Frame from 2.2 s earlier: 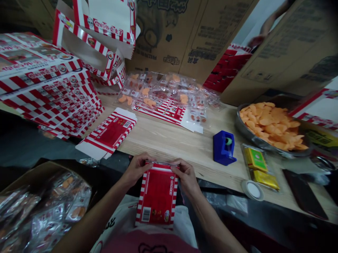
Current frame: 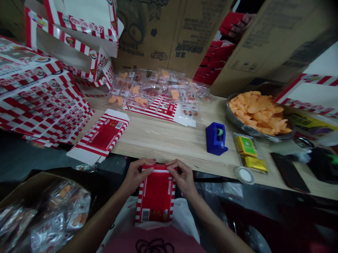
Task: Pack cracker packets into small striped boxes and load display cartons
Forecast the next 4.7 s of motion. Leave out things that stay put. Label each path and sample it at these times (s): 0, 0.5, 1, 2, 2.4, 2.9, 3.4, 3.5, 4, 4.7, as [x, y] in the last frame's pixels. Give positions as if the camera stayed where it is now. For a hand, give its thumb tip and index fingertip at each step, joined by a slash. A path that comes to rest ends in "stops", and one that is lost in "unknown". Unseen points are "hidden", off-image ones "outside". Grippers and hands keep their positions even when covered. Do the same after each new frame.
small red-and-white striped box: [156, 194] [158, 187] [155, 189] [164, 195] [161, 161] [87, 114] outside outside stops
small red-and-white striped box: [102, 136] [102, 136] [102, 136] [102, 136] [102, 136] [102, 136] [102, 136] [105, 136] [105, 135] [131, 156]
left hand: [154, 167]/[155, 165] [160, 164]/[157, 161] [156, 163]/[152, 160] [171, 170]/[170, 169] [147, 159]/[155, 151] unknown
right hand: [168, 166]/[168, 170] [231, 142]/[230, 145] unknown

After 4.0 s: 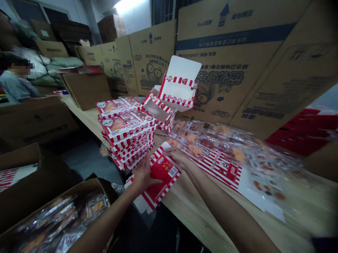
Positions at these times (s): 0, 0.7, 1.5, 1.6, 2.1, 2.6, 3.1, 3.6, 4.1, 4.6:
small red-and-white striped box: [158, 176] [194, 231] outside outside outside outside outside outside outside outside
left hand: [162, 180]/[152, 155] [186, 208]/[187, 209] [194, 252]/[197, 244] [196, 252]/[195, 229] [200, 229]/[197, 230] [202, 244]/[203, 242] [209, 240]/[206, 243] outside/[206, 252] [216, 230]/[208, 217] [226, 232]/[215, 225]

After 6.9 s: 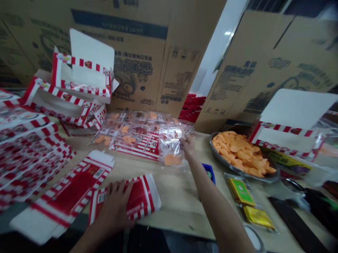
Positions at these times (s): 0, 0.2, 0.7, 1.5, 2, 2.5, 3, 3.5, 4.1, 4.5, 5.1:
small red-and-white striped box: [126, 200] [120, 201] [117, 207] [121, 212] [118, 215] [118, 216] [119, 213] [129, 234] outside outside outside
clear cracker packet: [172, 146] [172, 173] [172, 166] [166, 173] [162, 184] [167, 190] [160, 193] hidden hidden hidden hidden
left hand: [131, 217]/[132, 183] [129, 215]/[123, 182] [127, 226]/[122, 187] [133, 229]/[126, 191] [132, 230]/[123, 193] [133, 235]/[125, 191] [134, 237]/[127, 191] [135, 231]/[117, 197] outside/[119, 218] [122, 234]/[121, 239] [121, 239]/[124, 239]
right hand: [180, 139]/[179, 135] [170, 157]/[165, 149] [178, 157]/[176, 148] [165, 193]/[162, 196] [152, 180]/[150, 175] [148, 184]/[143, 190] [171, 183]/[165, 186] [151, 216]/[162, 207] [149, 233]/[152, 215] [151, 225]/[151, 237] [150, 228]/[145, 230]

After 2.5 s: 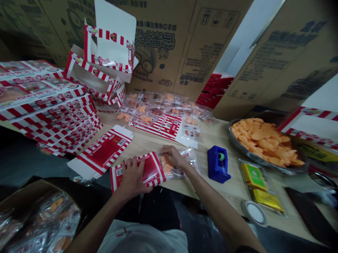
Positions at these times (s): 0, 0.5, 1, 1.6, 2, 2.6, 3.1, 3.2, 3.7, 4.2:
small red-and-white striped box: [137, 173] [138, 172] [147, 184] [147, 214] [147, 215] [144, 218] [147, 219] [148, 218] [149, 220] [156, 209]
left hand: [149, 188]/[143, 158] [149, 189]/[144, 158] [151, 183]/[137, 159] [143, 203]/[139, 174] [142, 183]/[141, 187] [142, 185]/[144, 186] [146, 181]/[147, 184] [146, 183]/[150, 185] [147, 183]/[147, 188] [153, 186]/[152, 190]
right hand: [162, 155]/[158, 159] [183, 156]/[177, 159] [165, 175]/[174, 172] [162, 186]/[165, 177] [164, 182]/[164, 191] [164, 183]/[159, 184] [160, 183]/[164, 187] [163, 183]/[163, 188] [164, 185]/[167, 192] [163, 188]/[170, 193]

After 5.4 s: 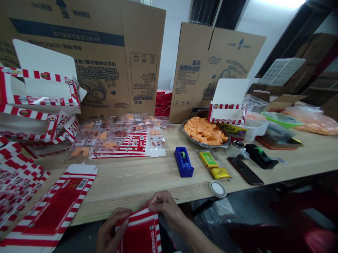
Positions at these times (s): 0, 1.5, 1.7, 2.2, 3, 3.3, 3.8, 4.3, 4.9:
small red-and-white striped box: [140, 237] outside outside outside [135, 197] [112, 191] outside outside outside
small red-and-white striped box: [50, 207] [50, 207] [50, 207] [50, 207] [50, 207] [50, 207] [50, 207] [50, 207] [57, 207]
left hand: [127, 222]/[130, 217] [129, 223]/[128, 220] [132, 222]/[131, 222] [137, 231]/[137, 230] [106, 225]/[110, 212] [63, 225]/[74, 217] unknown
right hand: [146, 210]/[150, 209] [189, 174]/[190, 181] [174, 182]/[176, 186] [143, 240]/[141, 217] [162, 194]/[157, 179] [150, 195]/[150, 189] unknown

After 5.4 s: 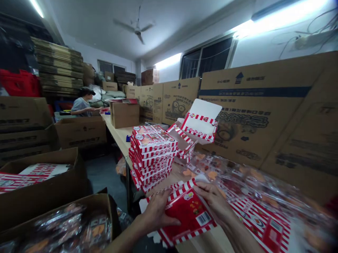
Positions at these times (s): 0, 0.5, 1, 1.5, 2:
small red-and-white striped box: [186, 213] outside outside outside outside
right hand: [192, 188]/[193, 195] [241, 231]/[255, 252] outside outside outside

